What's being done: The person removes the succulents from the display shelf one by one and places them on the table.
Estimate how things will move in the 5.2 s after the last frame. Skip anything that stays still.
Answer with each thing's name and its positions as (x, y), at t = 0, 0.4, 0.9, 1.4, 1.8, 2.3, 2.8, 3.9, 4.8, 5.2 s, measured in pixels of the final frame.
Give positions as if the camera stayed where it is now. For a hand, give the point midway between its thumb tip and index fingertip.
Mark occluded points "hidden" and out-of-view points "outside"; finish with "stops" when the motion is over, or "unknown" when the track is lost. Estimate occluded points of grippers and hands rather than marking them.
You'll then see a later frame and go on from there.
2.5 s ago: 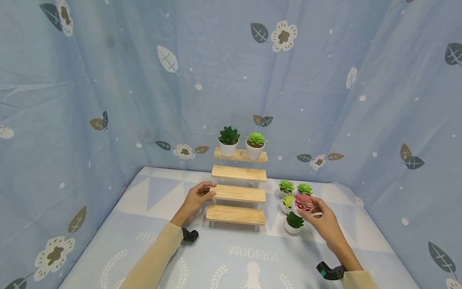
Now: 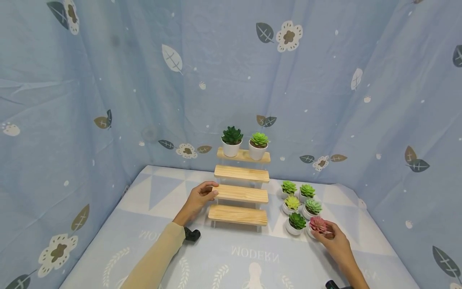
right hand: (316, 226) (316, 225) (320, 220) (316, 199) (303, 184) (288, 171) (272, 160) (258, 144) (257, 145) (261, 147)

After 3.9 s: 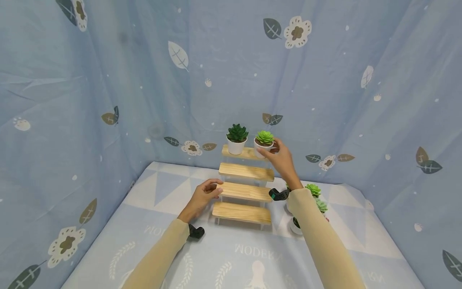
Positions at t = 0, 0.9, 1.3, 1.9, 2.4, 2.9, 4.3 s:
light green succulent in white pot: (264, 144) (266, 144) (269, 146) (278, 155) (287, 165) (295, 180) (310, 223)
right hand: (263, 142) (262, 143) (266, 146) (275, 153) (284, 164) (294, 178) (308, 219)

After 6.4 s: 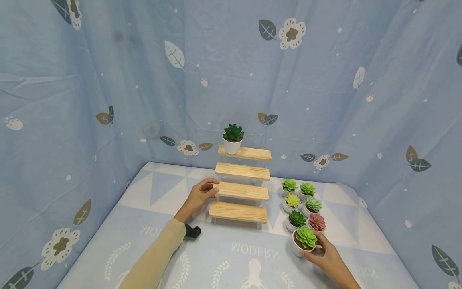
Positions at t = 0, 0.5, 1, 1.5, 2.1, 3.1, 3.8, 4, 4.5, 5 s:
right hand: (301, 240) (311, 234) (319, 206) (294, 179) (268, 159) (241, 143) (235, 139) (235, 138) (234, 137) (231, 141)

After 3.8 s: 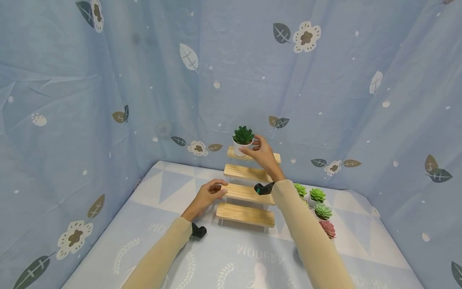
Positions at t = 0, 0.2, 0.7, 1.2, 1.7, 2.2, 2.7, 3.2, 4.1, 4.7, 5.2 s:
dark green succulent in white pot: (243, 141) (243, 141) (243, 141) (246, 143) (250, 141) (260, 146) (270, 154) (283, 166) (311, 192) (326, 210) (336, 225)
right hand: (246, 141) (245, 140) (244, 139) (241, 143) (248, 139) (260, 143) (271, 151) (283, 164) (313, 189) (325, 208) (336, 222)

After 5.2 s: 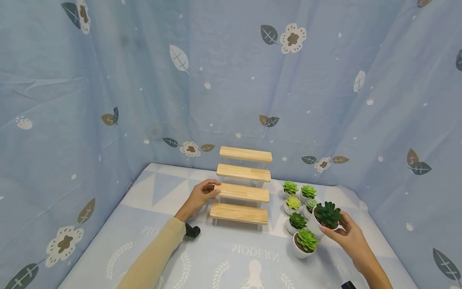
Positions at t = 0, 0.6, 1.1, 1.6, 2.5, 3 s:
dark green succulent in white pot: (326, 220) (340, 234) (337, 245) (332, 249) stops
right hand: (326, 217) (340, 231) (338, 242) (332, 247) stops

